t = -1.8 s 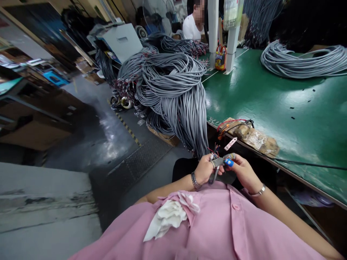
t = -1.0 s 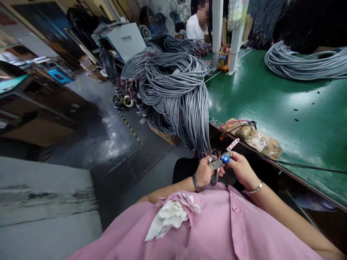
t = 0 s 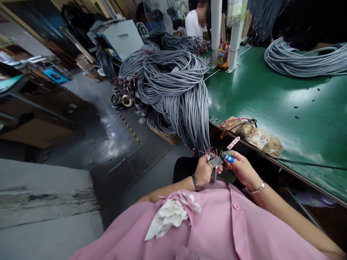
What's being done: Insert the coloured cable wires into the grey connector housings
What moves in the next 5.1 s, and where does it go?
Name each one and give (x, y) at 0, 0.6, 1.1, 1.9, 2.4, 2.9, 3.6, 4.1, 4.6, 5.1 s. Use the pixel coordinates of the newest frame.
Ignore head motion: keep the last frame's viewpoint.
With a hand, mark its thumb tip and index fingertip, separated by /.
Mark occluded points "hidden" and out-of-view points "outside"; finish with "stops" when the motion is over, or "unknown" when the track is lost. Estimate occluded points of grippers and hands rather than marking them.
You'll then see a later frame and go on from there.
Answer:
grey cable with coloured wire ends: (216, 162) (214, 158) (219, 154) (220, 160) (222, 156) stops
left hand: (220, 157)/(218, 161) (219, 155)/(217, 158) (224, 150)/(224, 154) (225, 158)/(224, 161) (226, 152)/(225, 155) (228, 154)/(226, 157) (227, 153)/(226, 156) (228, 155)/(225, 158) (225, 152)/(224, 156) (225, 153)/(225, 157)
right hand: (227, 158)/(226, 157) (242, 145)/(232, 150) (242, 142)/(231, 147) (245, 140)/(233, 144) (242, 140)/(232, 144) (244, 138)/(233, 143) (242, 139)/(230, 144) (247, 138)/(233, 143) (243, 140)/(233, 144) (241, 138)/(234, 141)

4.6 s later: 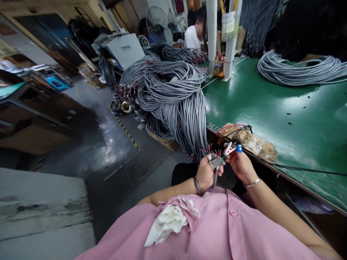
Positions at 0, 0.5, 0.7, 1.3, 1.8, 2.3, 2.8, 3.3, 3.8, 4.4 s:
grey cable with coloured wire ends: (217, 162) (218, 162) (218, 162) (217, 162) (218, 163) (212, 164) (212, 165) (217, 162) (216, 164) (222, 168)
left hand: (221, 158)/(221, 162) (221, 158)/(221, 162) (221, 159)/(221, 162) (220, 158)/(220, 163) (223, 160)/(221, 164) (216, 161)/(214, 165) (216, 161)/(215, 166) (221, 158)/(220, 162) (221, 161)/(219, 165) (229, 172)/(227, 170)
right hand: (238, 146)/(229, 149) (236, 144)/(230, 147) (238, 144)/(230, 147) (238, 147)/(228, 151) (235, 145)/(229, 147) (231, 158)/(224, 159) (223, 163)/(225, 165) (236, 144)/(229, 148) (244, 147)/(231, 152) (246, 166)/(243, 165)

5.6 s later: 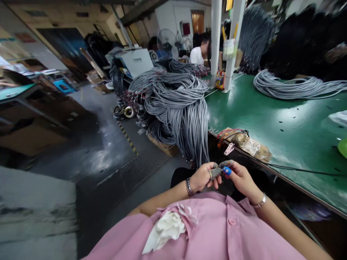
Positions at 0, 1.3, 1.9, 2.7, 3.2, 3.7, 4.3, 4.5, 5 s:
grey cable with coloured wire ends: (218, 170) (214, 166) (213, 164) (216, 167) (215, 164) (218, 167) (217, 164) (216, 164) (219, 171)
left hand: (222, 168)/(220, 173) (218, 164)/(218, 170) (217, 161)/(216, 167) (220, 166)/(218, 171) (218, 162)/(217, 167) (223, 165)/(221, 172) (220, 162)/(219, 169) (220, 162)/(218, 169) (224, 170)/(219, 175)
right hand: (225, 169)/(222, 168) (217, 161)/(218, 162) (219, 163)/(220, 164) (219, 162)/(219, 164) (222, 162)/(224, 166) (222, 163)/(221, 163) (223, 162)/(224, 165) (226, 160)/(227, 162) (224, 161)/(221, 162)

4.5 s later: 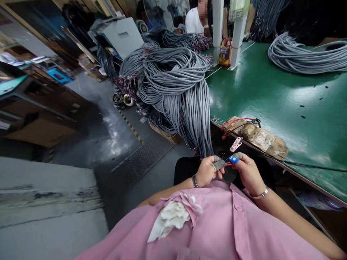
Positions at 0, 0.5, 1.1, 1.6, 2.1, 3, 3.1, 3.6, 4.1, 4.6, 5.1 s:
grey cable with coloured wire ends: (221, 163) (224, 171) (223, 170) (220, 166) (220, 165) (226, 158) (226, 157) (227, 160) (224, 157) stops
left hand: (225, 161)/(223, 169) (230, 171)/(225, 176) (227, 167)/(223, 175) (224, 164)/(220, 170) (222, 163)/(220, 167) (230, 156)/(227, 159) (230, 156)/(227, 159) (231, 159)/(227, 162) (229, 156)/(226, 159) (230, 156)/(226, 161) (227, 155)/(224, 158)
right hand: (232, 158)/(234, 161) (230, 161)/(226, 161) (230, 164)/(231, 164) (236, 158)/(230, 161) (228, 166)/(229, 168) (245, 143)/(233, 148) (244, 141)/(232, 145) (249, 140)/(237, 147) (244, 141)/(233, 145) (249, 139)/(235, 144) (245, 141)/(236, 145)

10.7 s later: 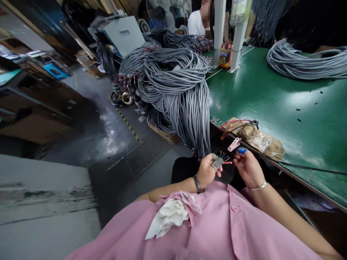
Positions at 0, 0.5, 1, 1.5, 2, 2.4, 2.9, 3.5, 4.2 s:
grey cable with coloured wire ends: (219, 162) (222, 166) (219, 161) (223, 156) (224, 156) (224, 159) (225, 158) (225, 158) (224, 161)
left hand: (222, 160)/(220, 163) (226, 164)/(224, 168) (223, 159)/(219, 164) (227, 154)/(224, 159) (229, 154)/(225, 159) (229, 157)/(224, 163) (231, 156)/(226, 161) (231, 156)/(226, 161) (227, 160)/(223, 164)
right hand: (238, 152)/(239, 154) (227, 161)/(227, 162) (242, 150)/(235, 154) (243, 143)/(230, 149) (245, 140)/(232, 143) (247, 140)/(232, 145) (242, 142)/(233, 146) (243, 141)/(233, 145) (236, 157)/(231, 159)

